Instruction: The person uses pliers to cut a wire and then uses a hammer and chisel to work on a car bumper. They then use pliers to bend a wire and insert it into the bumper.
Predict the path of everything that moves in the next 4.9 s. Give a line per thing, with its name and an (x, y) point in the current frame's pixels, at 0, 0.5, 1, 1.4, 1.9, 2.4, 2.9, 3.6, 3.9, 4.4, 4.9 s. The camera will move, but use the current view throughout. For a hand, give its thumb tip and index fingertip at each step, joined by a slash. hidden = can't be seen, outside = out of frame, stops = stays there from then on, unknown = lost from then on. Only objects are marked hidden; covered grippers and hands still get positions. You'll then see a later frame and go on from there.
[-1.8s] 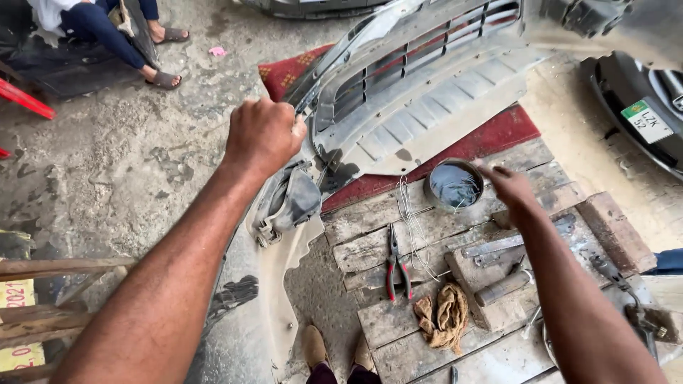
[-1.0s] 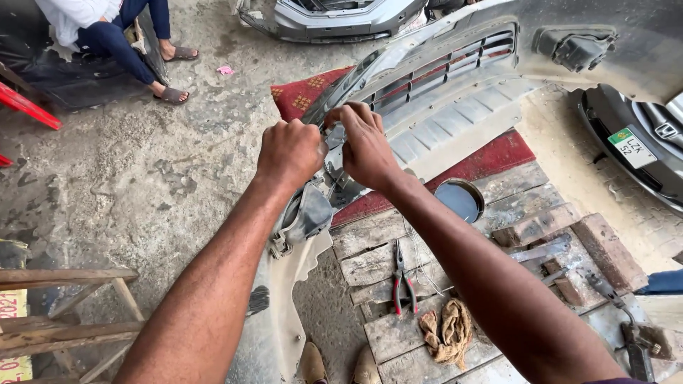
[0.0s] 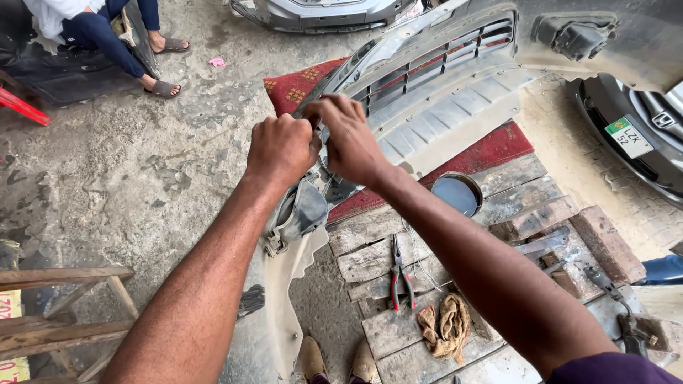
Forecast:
grey car bumper: (326, 165) (333, 154) (328, 163) (330, 157) (341, 145) (337, 152) (328, 162) (319, 171) (319, 175) (306, 186) (305, 192)
left hand: (314, 136)/(302, 140) (313, 135)/(301, 140) (313, 135)/(301, 141) (313, 134)/(300, 140) (317, 133)/(299, 137) (310, 141)/(302, 131) (288, 171)/(285, 148) (290, 175)/(286, 155) (289, 177)/(286, 159) (287, 185)/(286, 159) (282, 188)/(286, 158)
right hand: (338, 136)/(303, 116) (356, 118)/(325, 92) (345, 132)/(302, 110) (341, 133)/(342, 128) (308, 163)/(305, 152) (286, 184)/(303, 153) (274, 205)/(298, 168) (269, 226)/(289, 184) (268, 230)/(292, 185) (254, 256)/(254, 231) (249, 271)/(256, 246)

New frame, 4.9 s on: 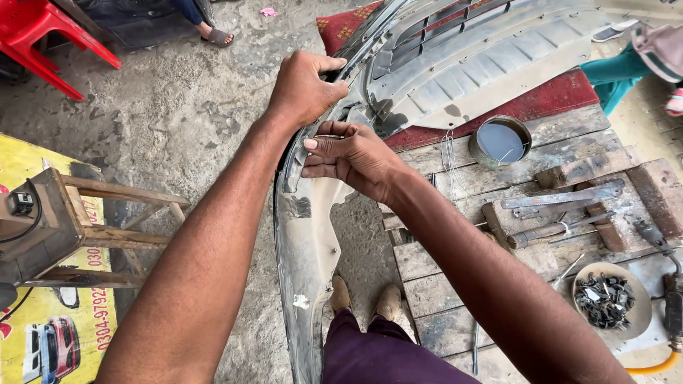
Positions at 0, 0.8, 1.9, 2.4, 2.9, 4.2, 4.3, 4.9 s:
left hand: (341, 86)/(346, 61) (341, 88)/(346, 62) (339, 88)/(346, 62) (342, 90)/(335, 65) (328, 94)/(335, 73) (319, 105)/(330, 78) (319, 106)/(329, 79) (328, 96)/(326, 67)
right hand: (310, 148)/(316, 131) (309, 147)/(318, 132) (311, 144)/(313, 133) (314, 127)/(312, 132) (314, 130)/(317, 135) (311, 131)/(315, 133) (309, 132)/(315, 135) (315, 130)/(310, 129)

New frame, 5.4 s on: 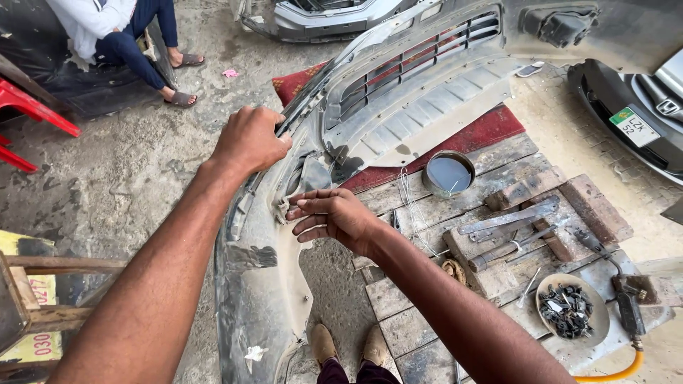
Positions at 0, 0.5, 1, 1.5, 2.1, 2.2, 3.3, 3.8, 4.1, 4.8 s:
grey car bumper: (314, 143) (314, 140) (314, 138) (321, 129) stops
red-handled pliers: (395, 220) (395, 220) (400, 233) (405, 234) (490, 198) (487, 194) (471, 196) (469, 196) stops
looped thin wire: (407, 201) (407, 201) (407, 201) (418, 202) hidden hidden (365, 205) (357, 202) (357, 200) (361, 190)
left hand: (288, 140)/(285, 124) (288, 131)/(280, 132) (282, 133)/(276, 138) (433, 164)/(430, 168) (461, 184)/(463, 182) (458, 180)/(462, 177) (441, 173)/(449, 168) (442, 175)/(448, 172) (440, 174)/(446, 172) (451, 163)/(454, 162)
right hand: (298, 203)/(291, 201) (315, 200)/(309, 200) (388, 249)/(401, 243) (396, 260)/(399, 244) (487, 212)/(492, 189) (485, 210)/(490, 186) (465, 204)/(471, 185) (464, 209)/(471, 192) (462, 210)/(469, 192) (486, 195)/(455, 216)

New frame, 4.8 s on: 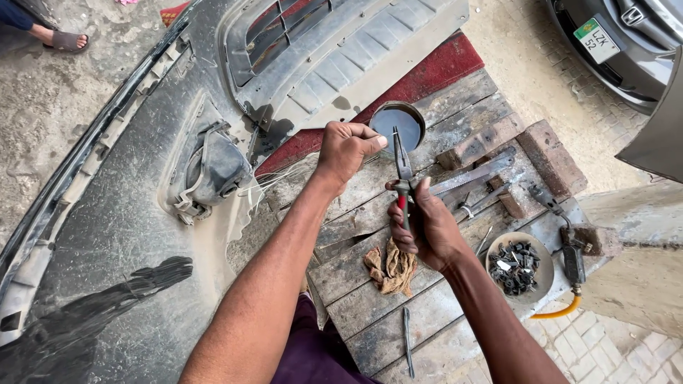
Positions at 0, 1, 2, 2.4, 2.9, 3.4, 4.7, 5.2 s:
red-handled pliers: (403, 181) (408, 169) (407, 166) (409, 169) (410, 165) (413, 165) (412, 171) (412, 173)
looped thin wire: (272, 183) (280, 176) (298, 160) (300, 165) (291, 165) (297, 167) (303, 180) (304, 190)
right hand: (427, 180)/(392, 206) (396, 186)/(410, 162) (403, 175)/(400, 165) (394, 178)/(399, 181) (403, 176)/(408, 155) (404, 178)/(406, 159) (404, 185)/(406, 167) (401, 185)/(402, 176)

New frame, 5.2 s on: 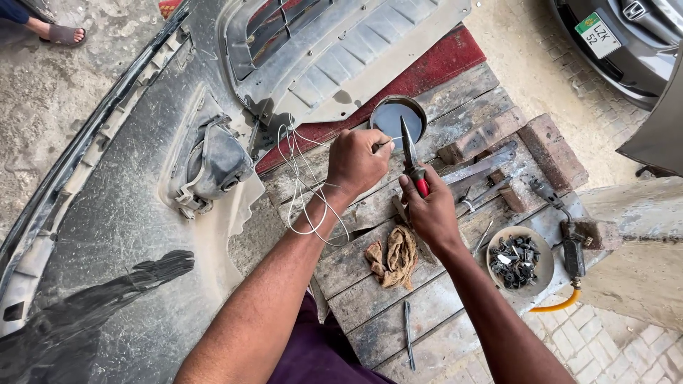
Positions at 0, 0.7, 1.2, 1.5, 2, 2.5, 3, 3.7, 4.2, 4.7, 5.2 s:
red-handled pliers: (413, 166) (403, 161) (399, 160) (396, 166) (402, 168) (393, 176) (401, 179) (420, 173) (406, 178) (403, 184) (407, 168)
looped thin wire: (305, 183) (301, 187) (292, 186) (281, 173) (291, 149) (318, 187) (351, 192) stops
short cut piece of wire: hidden hidden hidden hidden hidden hidden (384, 143) (376, 142) (387, 137) (394, 132) (388, 130)
left hand: (389, 143)/(392, 142) (393, 151)/(394, 156) (390, 148)/(393, 153) (379, 140)/(385, 144) (372, 148)/(376, 150) (366, 197)/(363, 182) (380, 146)/(382, 133) (373, 142)/(373, 143) (379, 139)/(379, 142) (389, 135)/(388, 139) (380, 132)/(379, 137)
right hand: (402, 179)/(403, 170) (391, 179)/(393, 189) (388, 171)/(389, 186) (385, 180)/(386, 190) (394, 174)/(384, 185) (386, 181)/(383, 199) (411, 171)/(378, 181) (410, 188)/(404, 175) (397, 194)/(404, 173) (425, 175)/(398, 213) (399, 187)/(407, 159)

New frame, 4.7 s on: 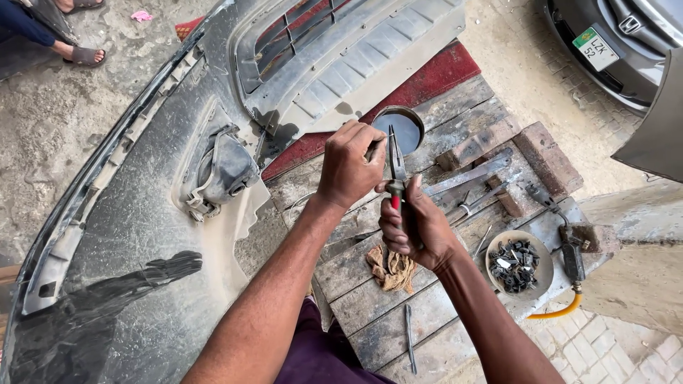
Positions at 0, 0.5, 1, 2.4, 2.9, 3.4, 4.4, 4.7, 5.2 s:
red-handled pliers: (397, 183) (402, 171) (400, 180) (400, 179) (399, 180) (397, 181) (389, 184) (386, 180) (382, 187)
short cut piece of wire: (387, 135) (383, 135) (384, 146) (384, 145) (381, 145) (377, 147) (375, 154) (372, 153) (365, 143)
left hand: (383, 138)/(382, 142) (375, 137)/(374, 141) (380, 145)/(377, 152) (380, 151)/(382, 149) (378, 150)/(378, 150) (378, 153)/(377, 150) (372, 159)/(373, 161) (367, 158)/(370, 157) (360, 146)/(359, 148)
right hand: (417, 175)/(392, 211) (395, 189)/(402, 163) (382, 192)/(396, 179) (390, 187)/(399, 174) (390, 189)/(398, 171) (383, 193)/(391, 174) (393, 200)/(393, 182) (386, 196)/(389, 179) (373, 200)/(380, 180)

